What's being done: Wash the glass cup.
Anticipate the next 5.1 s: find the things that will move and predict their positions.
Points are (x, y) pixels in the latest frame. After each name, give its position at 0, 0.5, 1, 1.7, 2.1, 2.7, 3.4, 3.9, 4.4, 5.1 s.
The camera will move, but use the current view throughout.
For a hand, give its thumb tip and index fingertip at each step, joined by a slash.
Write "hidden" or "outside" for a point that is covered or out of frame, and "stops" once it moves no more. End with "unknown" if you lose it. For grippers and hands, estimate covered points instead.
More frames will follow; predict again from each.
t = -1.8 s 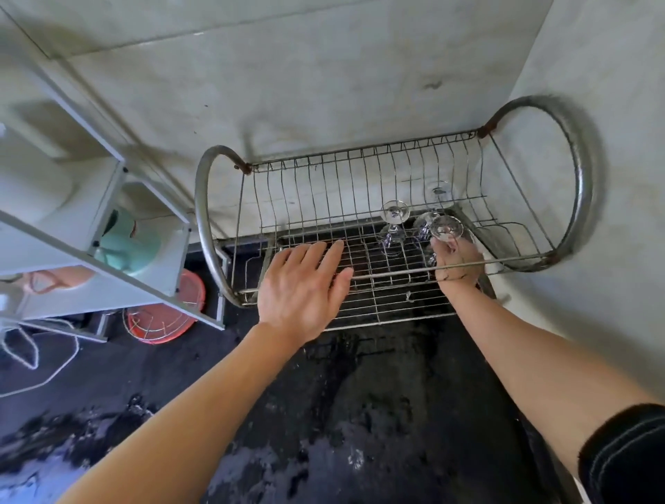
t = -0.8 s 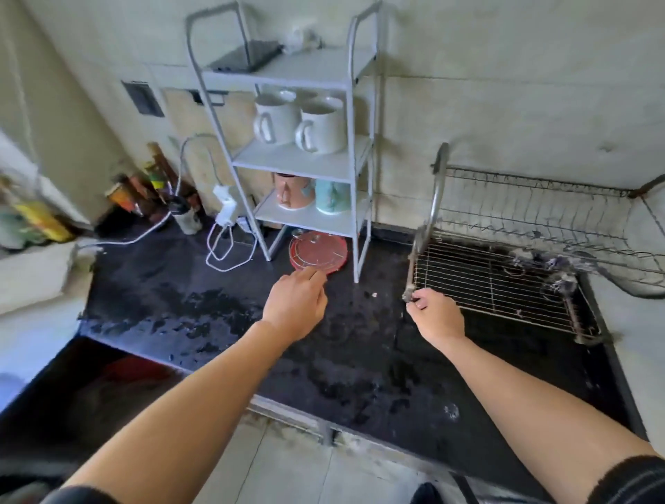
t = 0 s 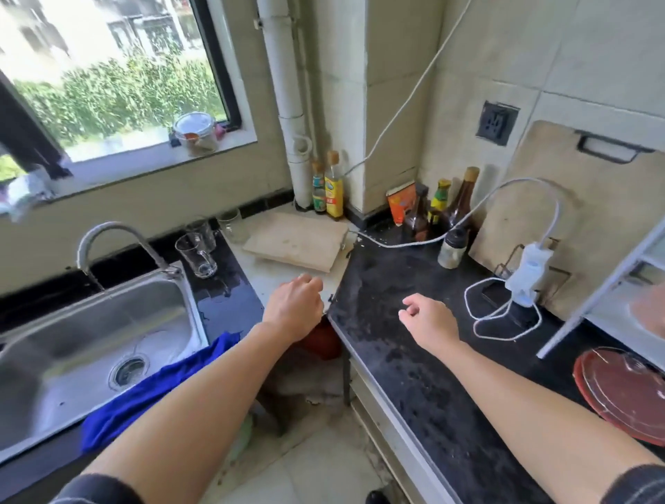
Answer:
smooth clear glass mug with handle: (196, 256) (196, 256) (196, 256) (150, 261) (105, 315) (101, 319) (96, 315) (91, 312) stops
left hand: (318, 291)/(319, 287) (176, 284)/(177, 285) (143, 296)/(147, 296) (132, 308)/(135, 313) (88, 322)/(107, 324) (90, 323)/(105, 325) (75, 325)/(92, 318) (76, 318)/(89, 316) (72, 316)/(93, 315) (78, 314)/(96, 313)
right hand: (402, 310)/(404, 303) (259, 267)/(261, 263) (197, 237)/(210, 238) (165, 246)/(164, 256) (114, 301)/(110, 305) (102, 296)/(106, 301) (109, 297)/(110, 299) (103, 295)/(103, 296) stops

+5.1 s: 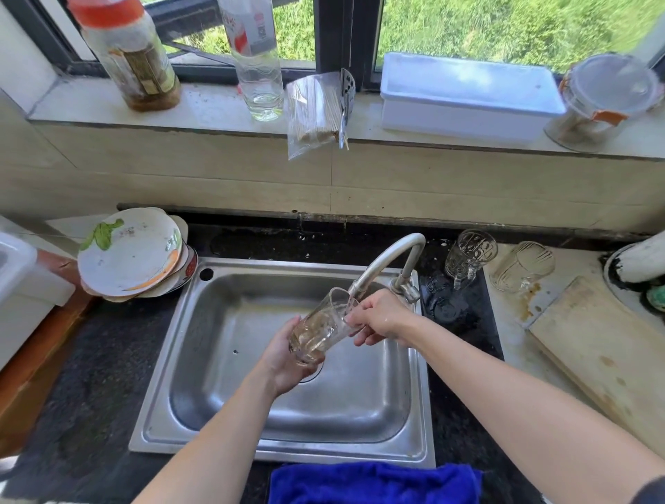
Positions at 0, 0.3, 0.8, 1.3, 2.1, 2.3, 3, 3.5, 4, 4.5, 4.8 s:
smooth clear glass mug with handle: (323, 327) (321, 329) (320, 329) (322, 336) (342, 308) (326, 300) (338, 296) (334, 294) (325, 308) (316, 313) (312, 314)
left hand: (305, 318)/(322, 326) (304, 316)/(324, 327) (288, 304)/(315, 327) (298, 321)/(301, 322) (316, 324)/(330, 317) (309, 322)/(315, 305) (327, 270)/(336, 284) (327, 266)/(332, 282) (322, 274)/(325, 292) (317, 286)/(315, 302) (309, 293)/(311, 310)
right hand: (350, 320)/(352, 326) (342, 307)/(347, 311) (351, 312)/(351, 320) (342, 329)/(334, 350) (357, 285)/(355, 297) (365, 300)/(368, 280) (367, 320)/(356, 304) (356, 321)/(328, 291) (363, 338)/(341, 323) (348, 334)/(332, 329) (349, 329)/(329, 323)

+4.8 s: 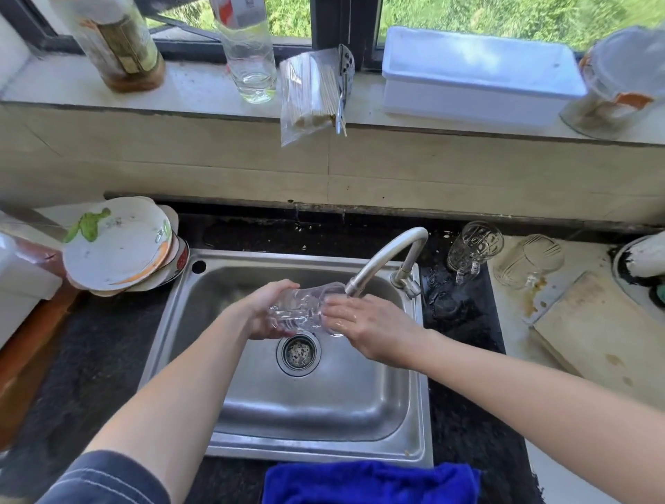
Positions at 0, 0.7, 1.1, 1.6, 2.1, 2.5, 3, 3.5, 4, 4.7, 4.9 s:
smooth clear glass mug with handle: (308, 311) (314, 309) (306, 318) (304, 328) (295, 332) (310, 311) (325, 305) (342, 340) (348, 313) (332, 304) (338, 313)
left hand: (304, 289)/(306, 306) (299, 287)/(315, 296) (299, 304)/(310, 325) (300, 309)/(311, 321) (293, 314)/(304, 333) (293, 294)/(312, 307) (309, 300)/(318, 317) (322, 292)/(328, 298) (317, 296)/(320, 303) (324, 307)/(330, 310) (319, 307)/(325, 309)
right hand: (346, 327)/(325, 320) (331, 333)/(318, 321) (325, 337)/(314, 331) (318, 348)/(316, 339) (319, 345)/(315, 340) (312, 328)/(318, 334) (351, 310)/(361, 289) (360, 314)/(362, 319) (360, 295)/(358, 298) (338, 292)/(354, 280) (367, 271)/(369, 272)

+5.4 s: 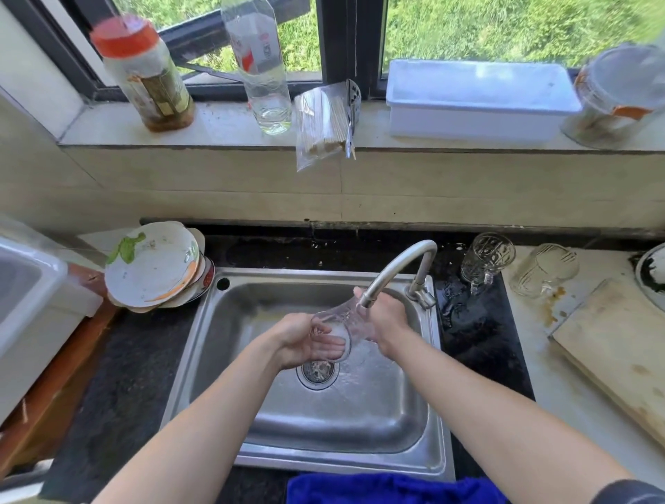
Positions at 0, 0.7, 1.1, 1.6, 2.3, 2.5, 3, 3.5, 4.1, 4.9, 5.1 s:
smooth clear glass mug with handle: (344, 325) (343, 320) (346, 322) (351, 323) (344, 308) (348, 315) (349, 313) (351, 326) (352, 318) (347, 324) (359, 331)
left hand: (324, 329)/(330, 332) (332, 319)/(338, 331) (342, 333)/(342, 339) (333, 326)/(337, 334) (327, 303)/(323, 322) (328, 311)/(332, 331) (345, 326)/(347, 335) (337, 316)/(336, 331) (325, 304)/(335, 317) (319, 311)/(318, 321) (330, 312)/(325, 322)
right hand: (353, 294)/(351, 299) (357, 286)/(354, 299) (362, 293)/(359, 298) (378, 289)/(371, 303) (355, 299)/(357, 296) (374, 292)/(364, 290) (371, 284)/(373, 289) (368, 303)/(358, 309) (369, 292)/(370, 289) (366, 295)/(352, 307) (391, 313)/(378, 286)

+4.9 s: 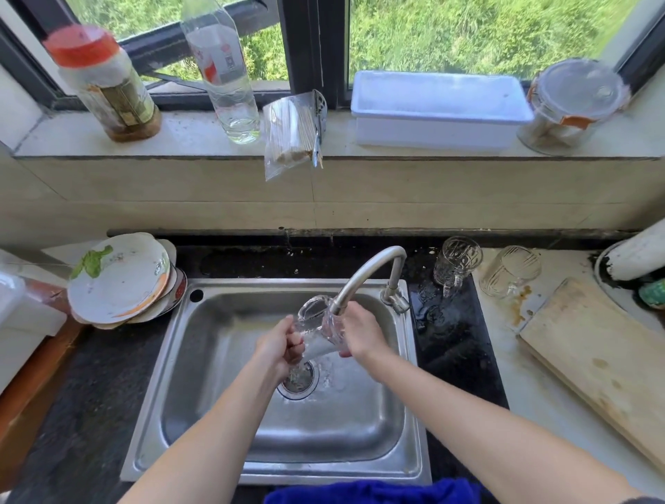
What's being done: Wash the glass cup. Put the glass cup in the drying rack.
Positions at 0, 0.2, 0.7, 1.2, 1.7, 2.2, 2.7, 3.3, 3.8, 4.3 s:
smooth clear glass mug with handle: (320, 333) (334, 338) (395, 342) (583, 343) outside hidden hidden hidden hidden hidden
left hand: (293, 320)/(291, 330) (304, 321)/(299, 330) (368, 320)/(374, 331) (519, 311)/(518, 328) outside outside unknown
right hand: (338, 303)/(325, 315) (364, 319)/(350, 293) (400, 355)/(418, 364) (594, 361)/(605, 385) outside unknown

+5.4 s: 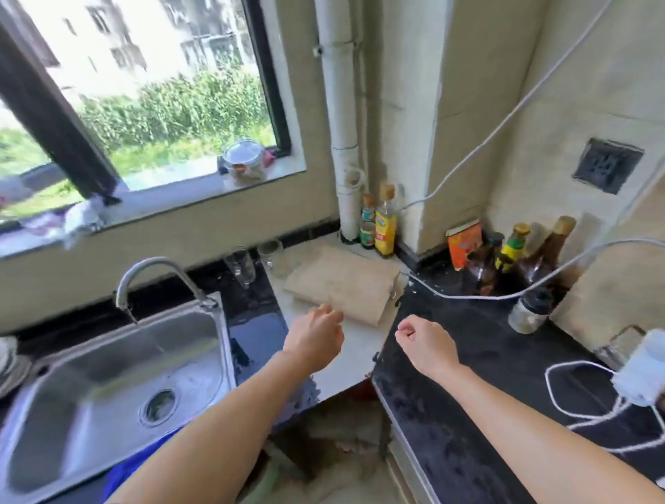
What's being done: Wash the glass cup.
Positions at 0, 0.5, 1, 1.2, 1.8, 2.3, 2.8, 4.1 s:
ribbed clear glass mug with handle: (273, 259) (273, 259) (273, 259) (272, 257) (206, 295) (143, 356) (143, 354) (130, 351)
left hand: (337, 321)/(337, 317) (232, 307)/(231, 312) (218, 311)/(220, 314) (222, 314)/(225, 316) (184, 321)/(191, 321) (129, 362)/(142, 359) (123, 357)/(134, 349) (113, 345)/(130, 344)
right hand: (399, 329)/(398, 332) (284, 289)/(288, 290) (259, 259)/(275, 234) (258, 261)/(268, 243) (192, 284)/(206, 276) (114, 344)/(137, 330) (121, 331)/(144, 332) (145, 331)/(145, 333)

